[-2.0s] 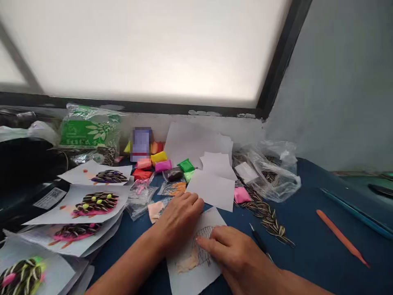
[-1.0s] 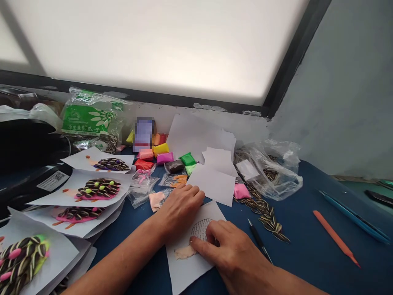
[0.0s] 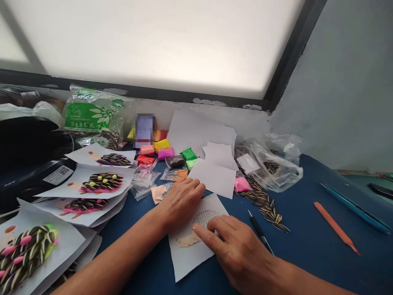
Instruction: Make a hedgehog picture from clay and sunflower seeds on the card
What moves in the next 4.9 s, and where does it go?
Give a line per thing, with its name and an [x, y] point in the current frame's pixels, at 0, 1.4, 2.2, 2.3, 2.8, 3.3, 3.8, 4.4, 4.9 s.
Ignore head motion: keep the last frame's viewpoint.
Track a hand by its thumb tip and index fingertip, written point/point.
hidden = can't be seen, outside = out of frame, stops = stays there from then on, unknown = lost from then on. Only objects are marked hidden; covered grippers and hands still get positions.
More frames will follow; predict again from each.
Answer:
left hand: [199, 192]/[198, 200] [199, 191]/[199, 200] [199, 192]/[199, 200] [199, 192]/[199, 200] [199, 193]/[198, 201] [198, 192]/[198, 201] [200, 192]/[198, 200] [201, 192]/[199, 200] [209, 199]/[202, 206]
right hand: [214, 242]/[193, 229] [205, 256]/[186, 241] [204, 259]/[188, 246] [206, 254]/[190, 243] [202, 247]/[193, 243] [209, 239]/[197, 238] [200, 244]/[192, 246] [206, 245]/[191, 239] [219, 235]/[210, 234]

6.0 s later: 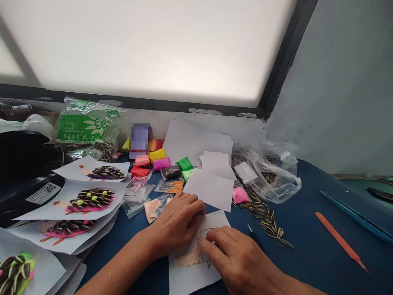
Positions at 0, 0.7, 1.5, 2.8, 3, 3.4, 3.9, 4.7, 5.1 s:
flattened peach clay piece: [189, 258] [188, 258] [190, 257] [184, 257] [183, 258] [179, 257] [183, 258] stops
left hand: [198, 214]/[203, 219] [199, 216]/[215, 207] [198, 218]/[215, 205] [203, 214]/[211, 199] unknown
right hand: [213, 258]/[200, 247] [212, 257]/[196, 250] [218, 260]/[198, 241] [203, 268]/[189, 261] [204, 267]/[189, 260] [201, 266]/[186, 265] [190, 267]/[179, 269] [193, 268]/[178, 262] [195, 268]/[179, 258]

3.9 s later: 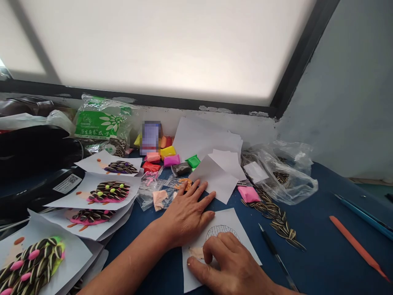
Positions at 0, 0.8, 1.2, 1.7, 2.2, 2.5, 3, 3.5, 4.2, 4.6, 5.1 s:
right hand: [204, 262]/[193, 263] [207, 263]/[192, 256] [209, 263]/[193, 252] [218, 253]/[197, 244] [215, 265]/[200, 259] [216, 265]/[202, 257] [215, 267]/[201, 256] [214, 263]/[197, 257] [200, 274]/[191, 258] [199, 290]/[191, 255] [196, 289]/[192, 250]

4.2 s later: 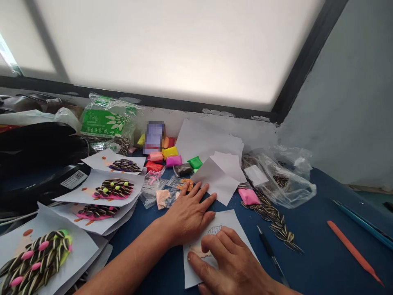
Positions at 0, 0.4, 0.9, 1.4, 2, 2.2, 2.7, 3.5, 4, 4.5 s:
right hand: [200, 272]/[192, 256] [200, 285]/[192, 253] [197, 286]/[193, 248] [207, 267]/[198, 249] [203, 279]/[194, 251] outside/[192, 253] [209, 273]/[201, 255] [213, 280]/[204, 260] [210, 277]/[202, 254] [206, 281]/[198, 253]

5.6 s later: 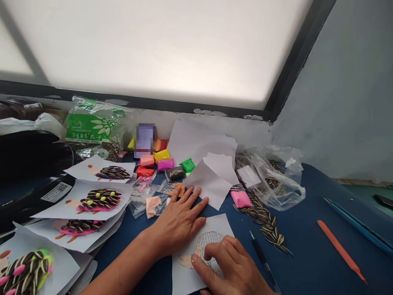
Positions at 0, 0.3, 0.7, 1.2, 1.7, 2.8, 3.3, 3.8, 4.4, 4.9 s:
right hand: [203, 279]/[194, 258] [203, 283]/[194, 257] [209, 263]/[199, 253] [210, 262]/[197, 254] [208, 268]/[197, 264] [216, 268]/[200, 261] [209, 272]/[197, 274] [215, 264]/[198, 266] [214, 262]/[206, 269] [203, 292]/[196, 269]

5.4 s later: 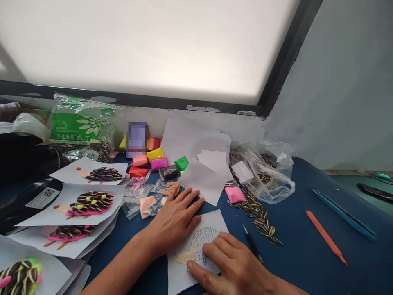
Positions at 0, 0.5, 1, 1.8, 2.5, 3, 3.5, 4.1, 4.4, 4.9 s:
right hand: outside/[189, 263] outside/[192, 263] [201, 293]/[193, 262] [206, 290]/[196, 259] [197, 283]/[194, 262] [202, 280]/[197, 262] [197, 286]/[194, 254] [197, 277]/[193, 248] [197, 278]/[193, 249] [195, 278]/[189, 249]

